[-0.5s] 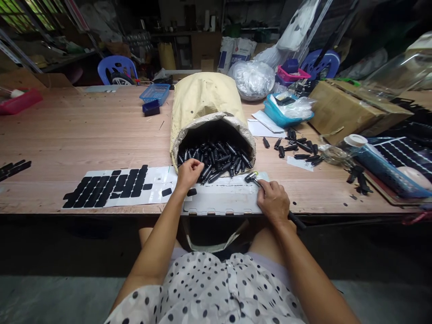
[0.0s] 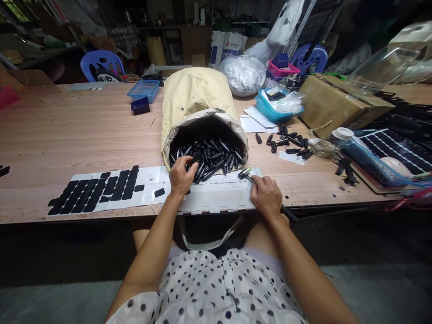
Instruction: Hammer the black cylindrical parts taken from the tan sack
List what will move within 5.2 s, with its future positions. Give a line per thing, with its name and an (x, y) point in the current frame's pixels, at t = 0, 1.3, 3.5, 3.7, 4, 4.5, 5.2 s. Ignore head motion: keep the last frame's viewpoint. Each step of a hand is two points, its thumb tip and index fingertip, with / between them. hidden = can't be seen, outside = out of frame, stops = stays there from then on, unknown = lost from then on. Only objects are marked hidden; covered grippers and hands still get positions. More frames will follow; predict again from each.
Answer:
small hammer with black grip: (252, 181) (233, 193) (249, 180) stops
black cylindrical part: (190, 165) (219, 189) hidden hidden hidden hidden hidden
black cylindrical part: hidden hidden hidden hidden hidden (201, 171) (223, 191)
left hand: (196, 166)/(196, 163) (222, 191)/(221, 188) unknown
right hand: (255, 184)/(251, 179) (239, 196)/(229, 187) (251, 185)/(248, 179) stops

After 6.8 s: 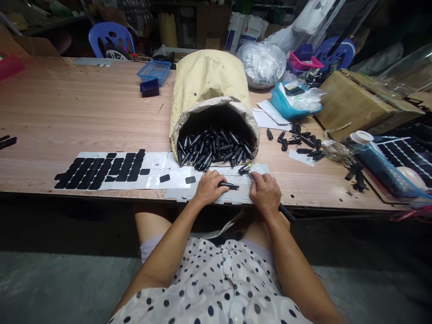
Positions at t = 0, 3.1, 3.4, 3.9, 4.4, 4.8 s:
small hammer with black grip: (251, 176) (277, 206) (252, 176) (251, 177) (250, 177) (249, 181)
black cylindrical part: hidden hidden (182, 147) (179, 156) (223, 180) (225, 179)
left hand: (226, 187)/(226, 184) (236, 170)/(246, 156) (184, 153)/(184, 156) (178, 160)/(176, 158) (222, 182)/(224, 179) (224, 182)/(226, 178)

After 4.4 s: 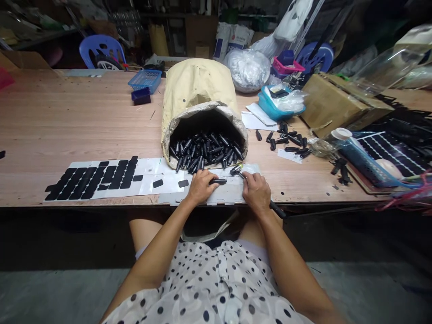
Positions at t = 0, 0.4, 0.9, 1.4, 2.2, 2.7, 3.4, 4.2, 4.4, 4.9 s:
small hammer with black grip: (243, 177) (242, 182) (237, 185) (243, 179) (247, 177) (247, 177) (245, 177) (249, 177) (242, 182) (230, 185)
black cylindrical part: hidden hidden hidden hidden hidden hidden (199, 167) (222, 181) (223, 181) (219, 181)
left hand: (216, 184)/(218, 181) (218, 184)/(220, 180) (220, 184)/(221, 180) (221, 185)/(221, 181) (212, 218)/(214, 217) (215, 224)/(215, 224) (198, 173)/(197, 169) (218, 184)/(221, 180) stops
right hand: (246, 180)/(242, 174) (245, 184)/(239, 177) (238, 190)/(231, 182) (246, 182)/(239, 176) (249, 181)/(246, 175) (250, 181)/(246, 175) (248, 180)/(244, 174) (251, 181)/(244, 172) (243, 186)/(236, 177) (232, 189)/(225, 181)

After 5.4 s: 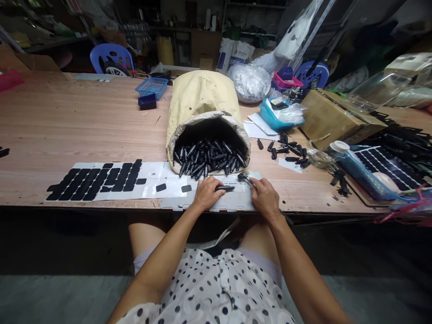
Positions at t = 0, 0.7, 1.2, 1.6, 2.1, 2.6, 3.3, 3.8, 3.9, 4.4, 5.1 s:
small hammer with black grip: (250, 183) (248, 183) (248, 183) (247, 183) (247, 182) (238, 186) (241, 184) (247, 181) stops
black cylindrical part: hidden hidden hidden (192, 168) (218, 185) (219, 185) (219, 186) (217, 238) hidden hidden hidden
left hand: (222, 189)/(222, 186) (199, 210)/(202, 206) (214, 198)/(215, 201) (193, 169)/(193, 168) (216, 188)/(218, 184) (217, 188)/(219, 184) (218, 188)/(218, 185) (212, 238)/(215, 235) (203, 225)/(205, 222) (213, 249)/(212, 246) (190, 186)/(192, 182)
right hand: (252, 184)/(247, 179) (251, 186)/(247, 180) (250, 186)/(247, 181) (250, 186)/(246, 180) (249, 185)/(245, 179) (239, 190)/(232, 180) (242, 187)/(236, 179) (250, 184)/(246, 178) stops

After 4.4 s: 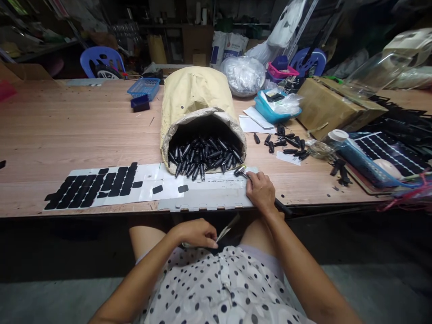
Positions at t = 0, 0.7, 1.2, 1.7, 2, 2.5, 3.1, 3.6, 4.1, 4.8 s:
small hammer with black grip: (246, 177) (245, 177) (247, 177) (234, 188) (233, 191) (230, 192) (231, 191) (234, 190) (243, 190) (247, 191)
black cylindrical part: (196, 173) (193, 181) (216, 185) (219, 187) (218, 188) (217, 187) (219, 188) stops
left hand: (214, 247)/(213, 244) (189, 186)/(190, 182) (212, 190)/(214, 184) (215, 189)/(220, 184) (217, 192)/(219, 185) (218, 190)/(220, 188) (217, 192)/(220, 189) (218, 191)/(220, 188) (211, 193)/(219, 186) (214, 188)/(220, 184)
right hand: (249, 180)/(246, 175) (248, 179)/(244, 174) (250, 179)/(245, 174) (235, 190)/(227, 181) (235, 194)/(226, 185) (233, 197)/(223, 186) (232, 196)/(223, 185) (236, 195)/(227, 184) (245, 194)/(237, 183) (249, 195)/(242, 185)

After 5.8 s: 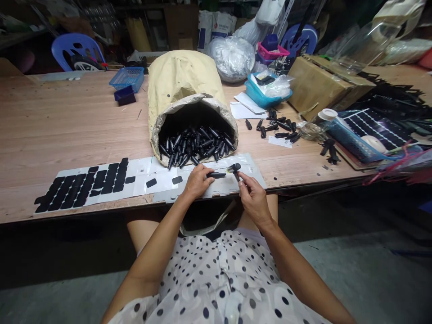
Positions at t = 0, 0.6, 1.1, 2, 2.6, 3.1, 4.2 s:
small hammer with black grip: (239, 178) (233, 178) (230, 180) (252, 164) (252, 165) (250, 165) (230, 178)
black cylindrical part: (215, 175) (215, 175) (217, 175) (222, 189) hidden hidden hidden
black cylindrical part: (194, 160) (194, 160) (194, 160) (194, 160) (194, 160) (196, 161) (214, 174)
left hand: (212, 178)/(215, 172) (213, 178)/(215, 174) (215, 177)/(217, 175) (216, 192)/(215, 200) (211, 221)/(212, 220) (196, 167)/(193, 168) (215, 175)/(215, 173)
right hand: (240, 182)/(234, 173) (233, 181)/(227, 171) (231, 182)/(223, 173) (254, 168)/(250, 162) (253, 169)/(249, 161) (251, 168)/(247, 161) (233, 181)/(224, 171)

